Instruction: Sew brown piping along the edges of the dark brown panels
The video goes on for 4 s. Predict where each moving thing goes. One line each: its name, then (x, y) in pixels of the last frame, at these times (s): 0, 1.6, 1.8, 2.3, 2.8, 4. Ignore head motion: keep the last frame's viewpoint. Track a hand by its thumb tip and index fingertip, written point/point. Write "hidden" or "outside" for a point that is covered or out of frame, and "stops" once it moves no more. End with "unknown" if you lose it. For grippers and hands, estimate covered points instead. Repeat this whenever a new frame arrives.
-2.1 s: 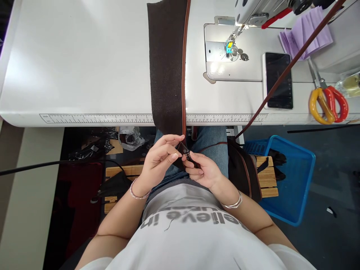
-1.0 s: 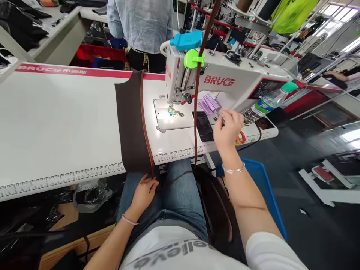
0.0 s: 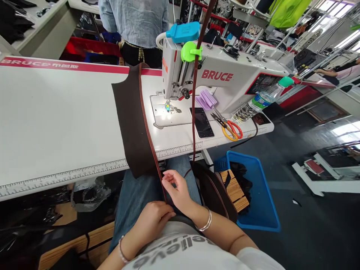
dark brown fabric panel: (133, 124) (131, 119) (130, 120) (136, 124) (119, 152) (119, 140)
left hand: (173, 212)/(172, 219) (170, 201)/(172, 207) (171, 201)/(172, 207) (172, 218)/(170, 226) (132, 198)/(136, 187) (102, 172)/(107, 171)

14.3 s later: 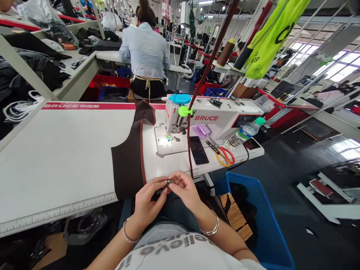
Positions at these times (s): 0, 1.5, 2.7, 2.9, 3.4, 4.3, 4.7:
metal bobbin case: (169, 182) (161, 163) (159, 156) stops
empty metal bobbin: hidden (211, 151) (230, 104) (232, 104) (236, 106) hidden hidden
left hand: (165, 189)/(168, 185) (161, 165)/(163, 164) (157, 162)/(157, 154) (155, 158)/(155, 152) (155, 164)/(155, 158) (209, 105)/(208, 104) (237, 87)/(237, 90)
right hand: (169, 186)/(169, 181) (213, 153)/(212, 149) (234, 105)/(232, 103) (236, 104)/(234, 101) (238, 108)/(235, 106) (232, 120)/(228, 118) (212, 149)/(211, 147)

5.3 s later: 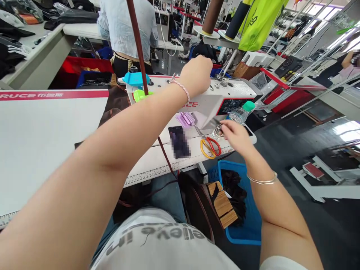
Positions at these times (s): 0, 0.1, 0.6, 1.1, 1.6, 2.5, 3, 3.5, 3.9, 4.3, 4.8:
black thread snips: (222, 127) (235, 117) (256, 96) (223, 83) (220, 83) (230, 86) (195, 135) (194, 138) stops
empty metal bobbin: hidden hidden hidden hidden hidden hidden hidden (211, 128) (203, 108) (192, 81) (192, 82)
left hand: (214, 82)/(212, 76) (210, 84)/(210, 80) (202, 83)/(205, 85) (202, 81)/(205, 84) (201, 82)/(205, 86) (199, 81)/(204, 84) (203, 83)/(209, 84) (137, 137)/(143, 133) (116, 174)/(119, 172) (108, 179)/(113, 177) (113, 176)/(117, 174)
right hand: (221, 127)/(217, 125) (231, 121)/(231, 119) (248, 84)/(245, 93) (216, 81)/(219, 86) (214, 82)/(215, 87) (221, 79)/(220, 91) (193, 137)/(196, 140) (205, 123)/(204, 121) (212, 82)/(211, 82) (193, 80)/(195, 83) (190, 75)/(194, 83)

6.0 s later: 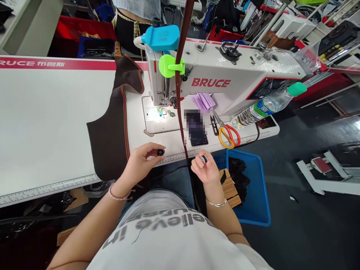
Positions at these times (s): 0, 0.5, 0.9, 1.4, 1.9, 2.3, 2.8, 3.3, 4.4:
metal bobbin case: (160, 152) (169, 160) (168, 161) (170, 164) (167, 166) (164, 168) (162, 167) (165, 172) (163, 174)
bobbin wound with dark thread: (203, 159) (178, 163) (172, 163) (171, 165) hidden hidden hidden hidden hidden
left hand: (165, 157)/(164, 150) (173, 164)/(174, 154) (171, 167)/(170, 159) (171, 168)/(172, 159) (169, 170)/(172, 163) (165, 169)/(167, 163) (163, 166)/(166, 162) (167, 171)/(168, 167) (163, 174)/(165, 169)
right hand: (208, 161)/(200, 155) (178, 168)/(176, 160) (173, 167)/(173, 158) (171, 169)/(171, 165) (172, 168)/(165, 167) (172, 166)/(168, 167) (173, 169)/(171, 173) (172, 168)/(169, 172) (174, 168)/(174, 173)

